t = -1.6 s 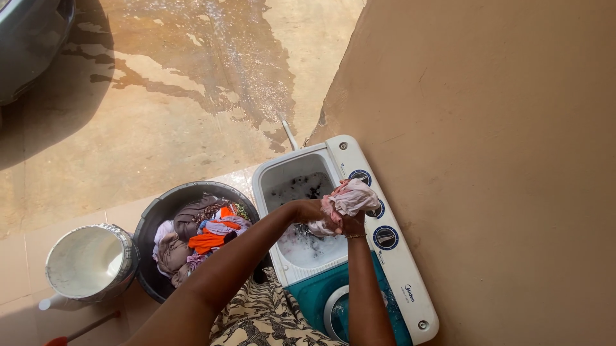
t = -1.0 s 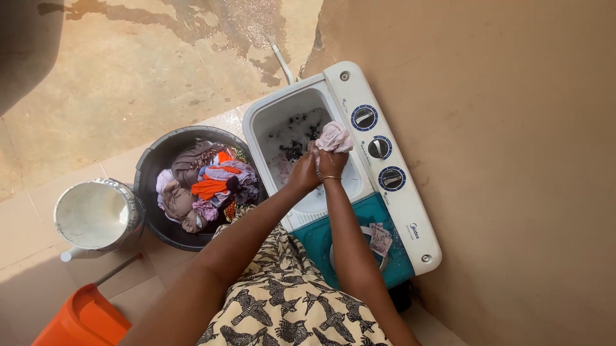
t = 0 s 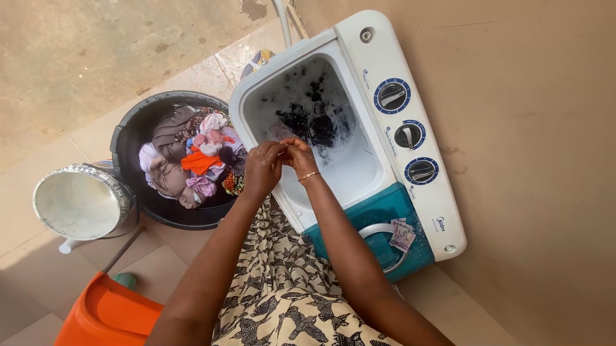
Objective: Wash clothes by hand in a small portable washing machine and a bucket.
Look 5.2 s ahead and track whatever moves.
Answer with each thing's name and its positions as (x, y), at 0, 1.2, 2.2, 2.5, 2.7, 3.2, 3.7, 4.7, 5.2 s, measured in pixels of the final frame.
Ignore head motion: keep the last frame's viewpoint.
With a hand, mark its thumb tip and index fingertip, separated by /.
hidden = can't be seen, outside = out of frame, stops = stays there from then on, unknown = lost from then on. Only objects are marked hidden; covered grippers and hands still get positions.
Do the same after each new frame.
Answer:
small dark mauve garment with strap: hidden hidden (329, 222) (351, 214) (346, 219) (345, 255) (365, 256) (327, 140) (323, 151)
left hand: (278, 156)/(281, 146) (291, 144)/(293, 142) (318, 145)/(332, 146) (340, 163)/(345, 160) (348, 191)/(351, 175) (348, 198)/(359, 190) (312, 187)/(342, 160) (306, 121)/(300, 128) (311, 152)/(304, 143)
right hand: (285, 144)/(282, 143) (304, 139)/(312, 133) (332, 226)/(341, 219) (363, 206)/(367, 183) (368, 207)/(345, 190) (338, 206)/(330, 200) (339, 205)/(302, 197) (302, 147)/(312, 139) (308, 136)/(308, 121)

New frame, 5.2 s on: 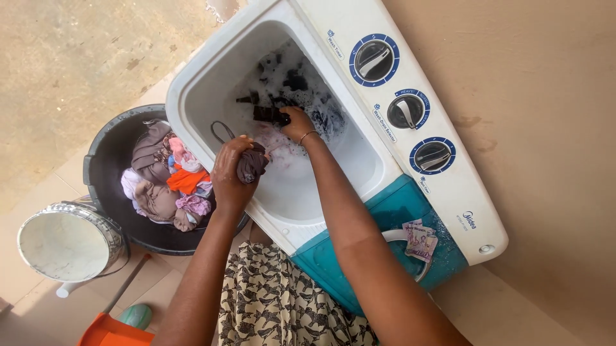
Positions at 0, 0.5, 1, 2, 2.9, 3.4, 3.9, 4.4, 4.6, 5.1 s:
small dark mauve garment with strap: (250, 163) (246, 151) (244, 166) (175, 290) hidden hidden hidden hidden hidden hidden
navy and white striped garment: (327, 121) (319, 120) (298, 130) (278, 322) (320, 173) (315, 177) (306, 189) (287, 167) (287, 159) (288, 120)
left hand: (265, 157)/(247, 147) (251, 164)/(246, 147) (249, 163)/(242, 145) (309, 231)/(271, 156) (333, 228)/(330, 185) (308, 214)/(300, 199) (249, 191)/(244, 133) (280, 153)/(300, 105) (309, 142)/(307, 117) (299, 123)/(295, 108)
right hand: (283, 129)/(281, 110) (311, 150)/(318, 131) (302, 124)/(308, 123) (314, 260)/(332, 244) (296, 191)/(295, 151) (346, 161)/(318, 144) (330, 194)/(294, 173) (314, 188)/(284, 184) (298, 196)/(286, 158) (282, 157)/(283, 134)

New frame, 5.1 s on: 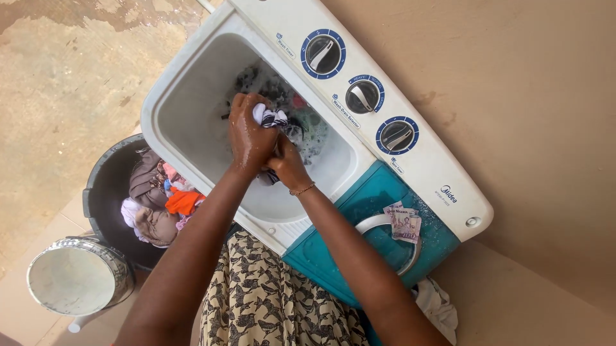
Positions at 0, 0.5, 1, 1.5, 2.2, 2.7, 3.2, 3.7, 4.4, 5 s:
navy and white striped garment: (271, 125) (260, 173) (284, 161) (272, 126) (237, 145) (184, 180) stops
black garment with white stitching: hidden hidden hidden hidden (235, 107) (235, 107) (241, 113) (256, 113) (150, 182) (217, 227)
left hand: (275, 122)/(268, 107) (220, 127)/(241, 79) (296, 139)/(300, 106) (278, 105)/(268, 111) (228, 149)/(214, 129) (138, 179)/(141, 169) (228, 152)/(226, 150) (223, 148)/(221, 150) (213, 163)/(217, 144) (255, 172)/(252, 142)
right hand: (265, 158)/(265, 136) (281, 188)/(245, 157) (274, 186)/(268, 188) (254, 154)/(264, 134) (264, 156)/(258, 125) (268, 120)/(270, 122) (262, 137)/(260, 123) (273, 147)/(279, 146) (270, 126)/(274, 107) (278, 156)/(276, 156)

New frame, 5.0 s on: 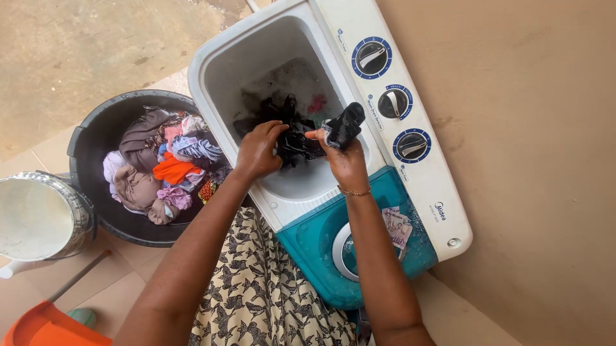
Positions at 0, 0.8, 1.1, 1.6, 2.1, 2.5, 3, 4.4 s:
black garment with white stitching: (313, 137) (306, 136) (302, 134) (308, 130) (292, 149) (298, 146) (329, 141) (332, 135)
left hand: (277, 154)/(285, 126) (266, 116)/(264, 113) (293, 127)/(279, 127) (309, 122)/(300, 103) (310, 144)/(321, 119) (308, 136)/(303, 115) (293, 146)/(280, 127) (323, 178)/(314, 171)
right hand: (319, 135)/(314, 137) (338, 192)/(352, 142) (299, 172)/(313, 99) (305, 158)/(299, 140) (288, 173)/(277, 159) (275, 169)/(275, 149) (307, 154)/(318, 141) (322, 142)/(332, 121)

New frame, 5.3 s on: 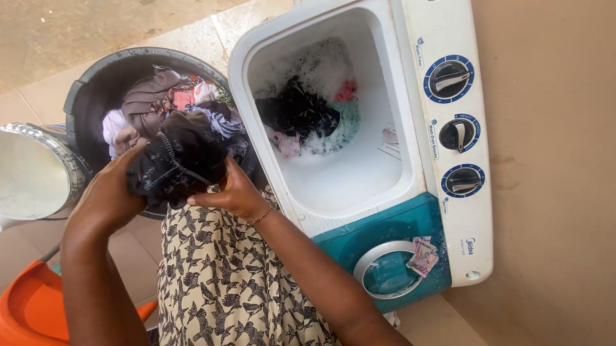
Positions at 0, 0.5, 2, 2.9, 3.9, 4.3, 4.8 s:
black garment with white stitching: (179, 161) (167, 122) stops
black garment with magenta trim: (296, 113) (296, 113) (324, 110) (330, 131) (316, 125) (312, 123) (321, 140)
left hand: (152, 198)/(143, 144) (269, 112)/(283, 102) (327, 137)/(314, 71) (328, 123)/(338, 100) (357, 124)/(344, 122) (320, 84)/(328, 114) (296, 83)/(331, 89)
right hand: (191, 202)/(198, 145) (309, 104)/(306, 90) (343, 142)/(338, 127) (323, 141)/(325, 122) (304, 149)/(309, 145) (313, 141)/(320, 140) (366, 123)/(356, 129)

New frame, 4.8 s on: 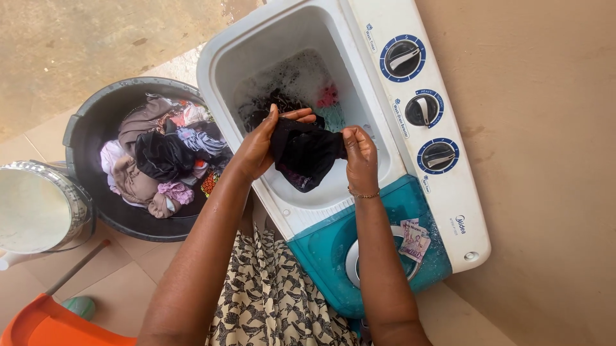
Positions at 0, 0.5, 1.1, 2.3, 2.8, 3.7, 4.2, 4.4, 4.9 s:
black garment with magenta trim: (306, 154) (351, 157) (178, 160) (189, 180) (165, 157) stops
dark garment with purple and white stripes: (274, 104) (274, 104) (274, 104) (274, 104) (274, 104) (274, 104) (280, 51) (280, 44) (299, 149)
left hand: (271, 102)/(306, 105) (283, 146)/(290, 114) (57, 128)/(126, 83) (89, 213)/(86, 190) (111, 204)/(103, 192) (272, 132)/(275, 125) (273, 130)/(275, 128) (270, 136)/(271, 133) (313, 177)/(311, 121)
right hand: (342, 132)/(334, 139) (389, 149)/(418, 134) (259, 237)/(258, 234) (231, 175)/(204, 167) (202, 188)/(199, 187) (284, 132)/(281, 129) (282, 156)/(286, 151) (281, 170)/(286, 165) (322, 191)/(351, 186)

